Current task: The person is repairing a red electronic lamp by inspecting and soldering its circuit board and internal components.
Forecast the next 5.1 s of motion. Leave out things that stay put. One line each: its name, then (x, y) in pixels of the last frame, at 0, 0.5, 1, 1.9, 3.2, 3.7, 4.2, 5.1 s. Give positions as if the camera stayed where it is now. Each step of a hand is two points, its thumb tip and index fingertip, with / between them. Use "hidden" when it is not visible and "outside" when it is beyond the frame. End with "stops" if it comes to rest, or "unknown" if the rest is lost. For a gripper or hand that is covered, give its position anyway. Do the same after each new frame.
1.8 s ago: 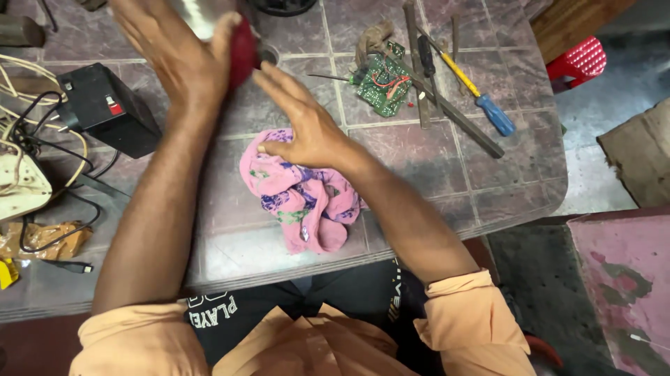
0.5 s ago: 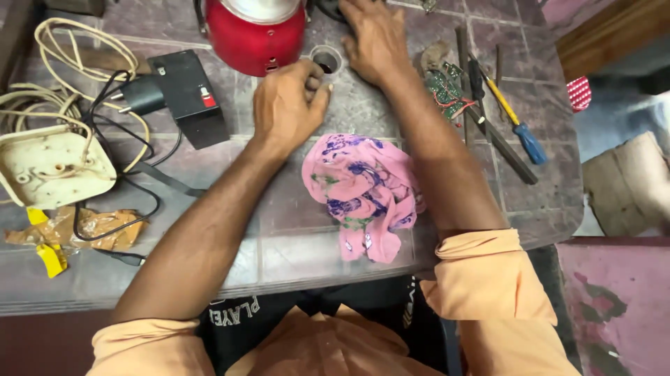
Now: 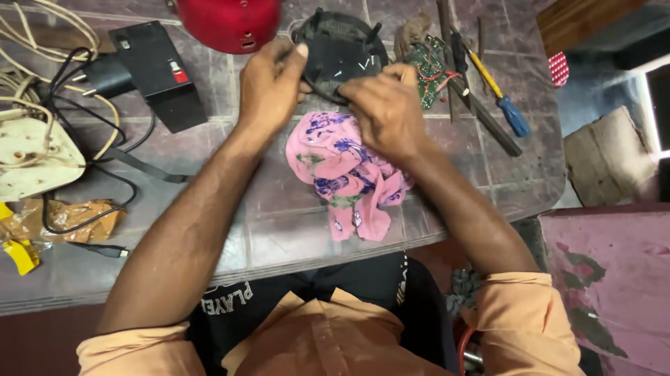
round black plastic cover: (340, 54) (351, 43) (335, 12) hidden hidden hidden hidden hidden
pink floral cloth: (345, 172) (345, 172) (345, 172) (345, 172) (345, 172) (369, 180) (472, 156) (485, 148)
main circuit board with wires: (427, 71) (427, 71) (427, 71) (468, 59) (318, 115) (325, 130) (325, 130) (378, 154)
small green circuit board: hidden hidden hidden hidden (306, 49) hidden hidden (298, 85)
left hand: (304, 52)/(299, 47) (311, 76)/(291, 35) (336, 94)/(327, 56) (336, 98)/(329, 56) (292, 44)/(281, 36) (293, 80)/(274, 48) unknown
right hand: (356, 103)/(346, 90) (362, 88)/(357, 77) (344, 44)/(341, 8) (495, 58)/(498, 48) (356, 98)/(374, 55) (368, 218)/(368, 200) (472, 196)/(472, 161) (420, 95)/(412, 84)

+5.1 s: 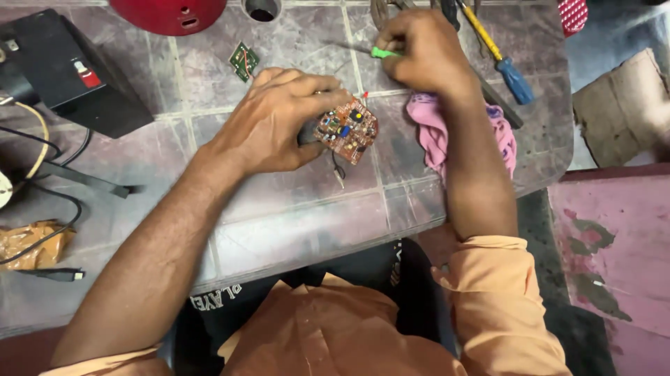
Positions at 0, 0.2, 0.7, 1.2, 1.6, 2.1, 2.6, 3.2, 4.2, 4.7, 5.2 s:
main circuit board with wires: (348, 129) (347, 123) (279, 11) (306, 23) (309, 51) (311, 57) (304, 80) (298, 92) stops
green-handled screwdriver: (377, 51) (399, 9) outside outside outside (354, 7) (340, 29) outside (339, 19) (337, 19) (338, 27)
left hand: (314, 152)/(341, 102) (321, 142)/(337, 107) (224, 6)/(266, 28) (258, 11)/(274, 63) (264, 23)/(273, 82) (272, 60)/(268, 79) (216, 99)/(213, 54) (285, 102)/(269, 58) (276, 101)/(275, 76) (281, 107)/(274, 84) (247, 82)/(263, 74)
right hand: (395, 52)/(384, 40) (406, 26)/(401, 5) outside outside (370, 1)/(351, 15) (348, 20)/(335, 29) (331, 45)/(329, 56) outside (325, 43)/(326, 25) (323, 42)/(324, 27) (324, 43)/(323, 33)

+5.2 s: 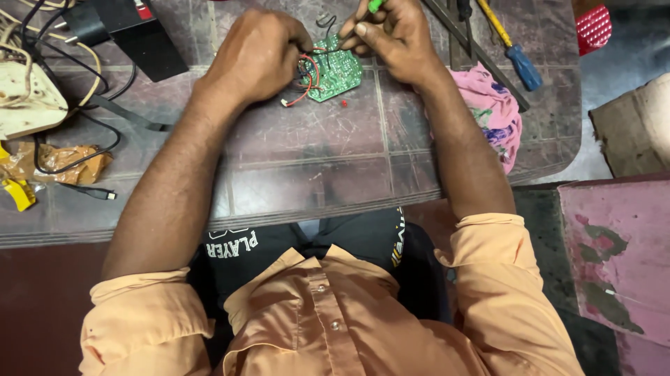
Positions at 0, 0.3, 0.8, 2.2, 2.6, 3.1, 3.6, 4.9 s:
main circuit board with wires: (333, 71) (334, 72) (333, 74) (318, 66) (314, 73) (314, 47) (316, 39) (323, 51)
green-handled screwdriver: (374, 7) (374, 17) (374, 37) (354, 56) (345, 61) (349, 81) (378, 39) (361, 61)
left hand: (291, 49)/(306, 45) (288, 55)/(299, 55) (289, 66)/(303, 46) (304, 21)/(295, 33) (310, 21)/(302, 29) (301, 27)/(301, 26) (300, 41)/(285, 26) (301, 24)/(302, 20)
right hand: (360, 24)/(360, 15) (359, 33)/(360, 25) (350, 51)/(359, 46) (325, 63)/(329, 31) (316, 64)/(319, 32) (315, 82)/(323, 60) (343, 28)/(337, 28) (330, 49)/(341, 48)

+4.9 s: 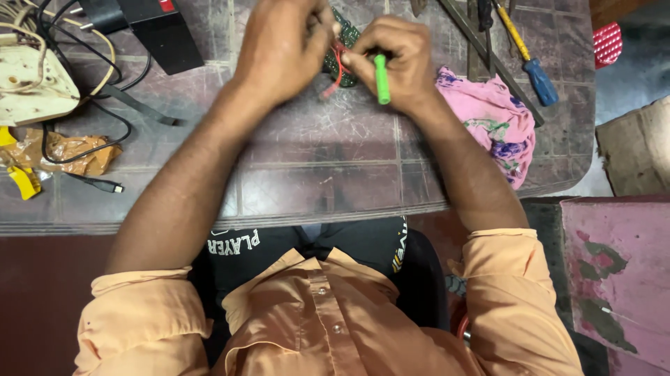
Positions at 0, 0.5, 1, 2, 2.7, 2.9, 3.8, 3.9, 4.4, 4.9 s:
main circuit board with wires: (342, 50) (353, 49) (353, 54) (352, 38) (350, 45) (352, 45) (342, 46) (340, 48) (343, 58) (346, 52)
green-handled screwdriver: (380, 63) (397, 51) (387, 58) (397, 52) (396, 59) (396, 59) (384, 48) (405, 23) (414, 54) (410, 60)
left hand: (323, 22)/(324, 18) (360, 52)/(355, 17) (346, 37)/(337, 37) (245, 4)/(250, 3) (295, 19)/(292, 11) (301, 46)/(298, 33) outside/(299, 2) (317, 4)/(315, 2) (355, 46)/(357, 40) (360, 57)/(358, 54)
right hand: (350, 49)/(360, 48) (360, 42)/(370, 48) (351, 50)/(358, 39) (391, 51)/(377, 40) (367, 78)/(373, 60) (368, 76)/(372, 56) (363, 48)/(376, 37) (374, 27)/(382, 22) (370, 42)/(380, 14) (363, 43)/(378, 38)

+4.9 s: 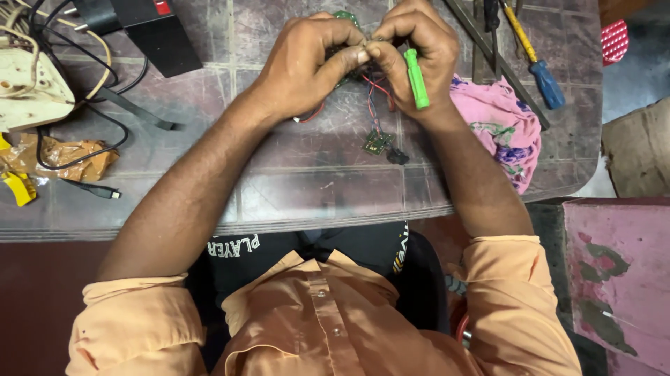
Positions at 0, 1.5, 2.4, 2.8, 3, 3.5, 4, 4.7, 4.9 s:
main circuit board with wires: (348, 50) (337, 45) (349, 49) (345, 51) (345, 53) (344, 66) stops
green-handled screwdriver: (412, 59) (384, 48) (425, 71) (435, 27) (444, 19) (438, 21) (438, 20) (435, 22) (420, 23)
left hand: (362, 55)/(359, 51) (287, 19)/(263, 16) (348, 77)/(361, 63) (329, 85)/(342, 75) (334, 93)/(339, 85) (344, 94)/(362, 37) (339, 96)/(356, 26) (340, 98)/(357, 64) (336, 98)/(354, 41)
right hand: (365, 41)/(380, 35) (353, 57)/(346, 12) (405, 88)/(405, 77) (402, 22)/(407, 11) (407, 14)/(414, 5) (408, 20)/(415, 6) (405, 23)/(409, 7) outside (396, 8)/outside

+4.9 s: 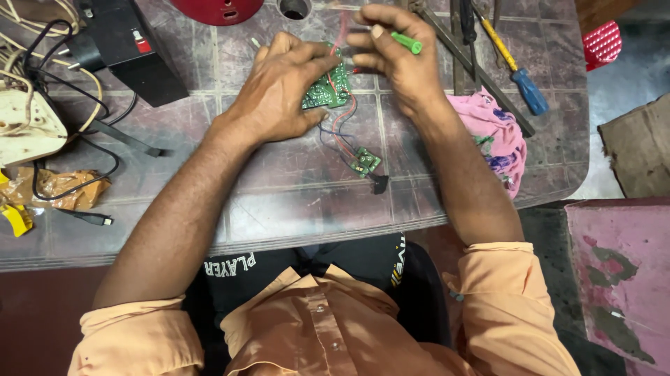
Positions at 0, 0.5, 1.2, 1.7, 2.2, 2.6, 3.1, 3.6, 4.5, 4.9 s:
main circuit board with wires: (325, 84) (327, 84) (366, 21) (349, 27) (321, 26) (315, 27) (320, 32) (323, 28) (341, 31) (328, 24)
green-handled screwdriver: (400, 39) (374, 58) (419, 33) (393, 49) (422, 43) (421, 59) (394, 84) (395, 76) (399, 38) (399, 37)
left hand: (323, 115)/(336, 60) (323, 115)/(335, 54) (329, 82)/(341, 51) (348, 84)/(329, 20) (302, 42)/(314, 17) (264, 22)/(315, 11) (269, 31)/(322, 15) (278, 39)/(318, 22) (337, 81)/(324, 15) (332, 69)/(320, 26)
right hand: (375, 26)/(369, 10) (346, 65)/(348, 34) (384, 23)/(400, 0) (358, 43)/(377, 13) (458, 33)/(414, 5) (441, 55)/(411, 42) (391, 87)/(375, 73) (391, 81)/(373, 71) (419, 34)/(386, 24) (414, 36)/(384, 24)

